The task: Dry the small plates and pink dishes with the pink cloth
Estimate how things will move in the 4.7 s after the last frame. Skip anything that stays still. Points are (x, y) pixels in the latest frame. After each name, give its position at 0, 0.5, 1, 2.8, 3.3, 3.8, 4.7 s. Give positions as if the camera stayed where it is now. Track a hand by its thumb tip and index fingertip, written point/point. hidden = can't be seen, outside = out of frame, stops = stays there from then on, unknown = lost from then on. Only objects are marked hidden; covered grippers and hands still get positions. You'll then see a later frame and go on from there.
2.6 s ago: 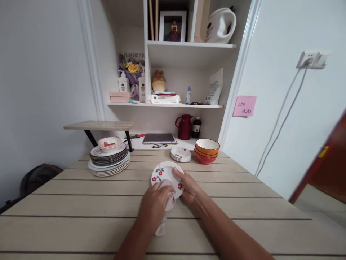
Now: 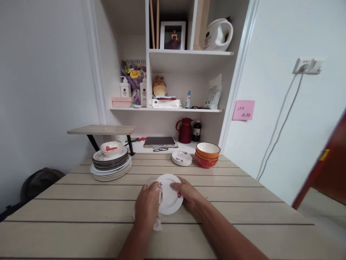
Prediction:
small white plate with red flowers: (168, 194) (167, 194) (184, 156) stops
pink cloth: (159, 205) (158, 206) (162, 200) hidden hidden (171, 206) (169, 206)
pale pink square dish with red figure: (112, 147) (112, 147) (112, 147) (112, 147) (111, 149) (127, 153) (146, 172)
pink square dish with black figure: (112, 152) (112, 152) (112, 152) (112, 152) (111, 155) (127, 159) (144, 179)
right hand: (170, 187)/(167, 181) (171, 186)/(171, 183) (187, 158)/(192, 160) (126, 155)/(124, 149) (116, 156)/(116, 156) (127, 161)/(133, 160) (145, 181)/(147, 181)

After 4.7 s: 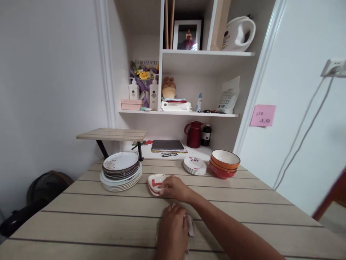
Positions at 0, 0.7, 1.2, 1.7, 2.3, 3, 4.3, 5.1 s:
pink cloth: (189, 225) (187, 222) (185, 224) (183, 228) (176, 234) (182, 218) (184, 241) (177, 229)
pale pink square dish with red figure: (159, 183) (183, 188) (187, 191) (186, 194) (186, 198) (193, 199) (185, 197) (173, 192)
left hand: (182, 216)/(188, 219) (182, 216)/(188, 221) (179, 215)/(180, 198) (179, 216)/(182, 205) (173, 203)/(175, 197) (180, 204)/(181, 205) (188, 200)/(186, 197) (171, 195)/(169, 196)
right hand: (159, 193)/(161, 193) (182, 190)/(184, 195) (200, 175)/(197, 177) unknown

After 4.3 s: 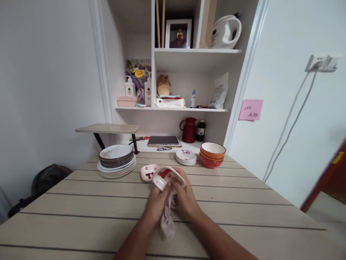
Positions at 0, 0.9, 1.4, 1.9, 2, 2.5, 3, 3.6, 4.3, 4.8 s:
pink cloth: (168, 214) (163, 206) (166, 207) (167, 212) (171, 215) (167, 202) (172, 214) (165, 204) (170, 207) (164, 207)
pale pink square dish with red figure: (169, 178) (160, 175) (171, 185) (164, 177) (169, 178) (170, 184) (169, 178) (170, 183) (169, 180) (175, 189)
left hand: (172, 182)/(173, 181) (159, 179)/(159, 181) (164, 183)/(159, 180) (163, 181)/(162, 181) (169, 183)/(167, 182) (161, 184)/(158, 184) (169, 181)/(169, 181) (162, 183)/(159, 183) (167, 183)/(159, 180) (163, 180)/(164, 180)
right hand: (173, 179)/(170, 171) (166, 186)/(167, 170) (178, 186)/(170, 177) (167, 183)/(168, 169) (172, 179)/(170, 170) (181, 190)/(171, 182) (172, 183)/(170, 170) (178, 189)/(171, 182) (177, 182)/(169, 173) (182, 185)/(173, 180)

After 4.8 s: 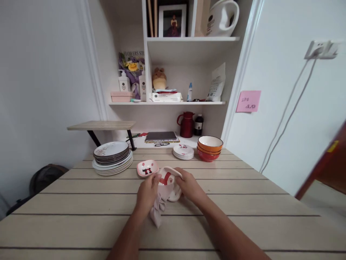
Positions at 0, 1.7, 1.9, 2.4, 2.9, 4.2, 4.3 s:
pink cloth: (160, 202) (169, 214) (169, 205) (162, 201) (169, 208) (165, 184) (164, 180)
pale pink square dish with red figure: (170, 183) (170, 176) (168, 176) (165, 178) (166, 173) (173, 182) (170, 182)
left hand: (159, 175)/(161, 176) (178, 187)/(169, 173) (171, 182)/(167, 176) (163, 177)/(162, 183) (167, 177)/(168, 181) (164, 189)/(171, 177) (167, 189)/(177, 184)
right hand: (178, 179)/(169, 175) (176, 171)/(171, 165) (176, 173)/(169, 166) (171, 179)/(170, 157) (168, 173)/(169, 160) (175, 168)/(170, 171) (173, 169)/(168, 173)

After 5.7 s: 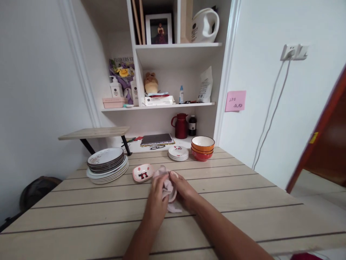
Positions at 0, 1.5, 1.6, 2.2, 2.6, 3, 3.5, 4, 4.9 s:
pink cloth: (167, 188) (170, 189) (167, 186) (164, 191) (162, 186) (152, 186) (150, 188) (153, 187) (160, 189)
pale pink square dish with red figure: (167, 186) (165, 185) (164, 185) (165, 184) (165, 183) (163, 182) (159, 181) (165, 181) (165, 181)
left hand: (162, 195)/(169, 176) (162, 195)/(172, 181) (162, 189)/(169, 181) (157, 185)/(159, 175) (153, 192)/(161, 173) (155, 183)/(155, 175) (147, 183)/(148, 175) (153, 182)/(153, 174) (154, 185)/(159, 176)
right hand: (168, 171)/(165, 177) (168, 173)/(163, 178) (169, 171)/(163, 176) (168, 172)/(163, 176) (171, 185)/(159, 175) (167, 181)/(158, 176) (166, 182)/(161, 168) (166, 178)/(165, 180) (169, 183)/(161, 179)

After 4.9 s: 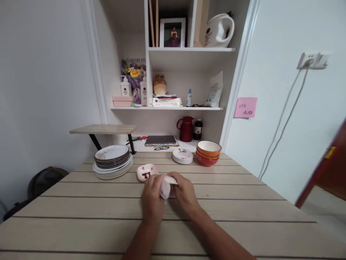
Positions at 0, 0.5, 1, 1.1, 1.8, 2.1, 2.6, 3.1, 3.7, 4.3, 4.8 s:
pink cloth: (164, 190) (156, 188) (155, 188) (157, 190) (159, 188) (163, 199) (167, 190) (159, 203) (149, 183) (165, 186) (154, 190)
left hand: (159, 185)/(163, 176) (155, 183)/(156, 175) (157, 183)/(158, 179) (158, 181)/(158, 180) (157, 184)/(159, 178) (165, 182)/(166, 182) (159, 191)/(164, 179) (159, 184)/(160, 184) (156, 180)/(144, 172) (167, 191)/(170, 177) (167, 194)/(173, 188)
right hand: (174, 185)/(166, 179) (171, 183)/(168, 175) (173, 182)/(168, 181) (172, 179)/(168, 179) (172, 183)/(168, 179) (173, 174)/(172, 170) (177, 188)/(170, 182) (170, 180)/(170, 174) (171, 180)/(171, 175) (176, 171)/(175, 172) (172, 175)/(169, 174)

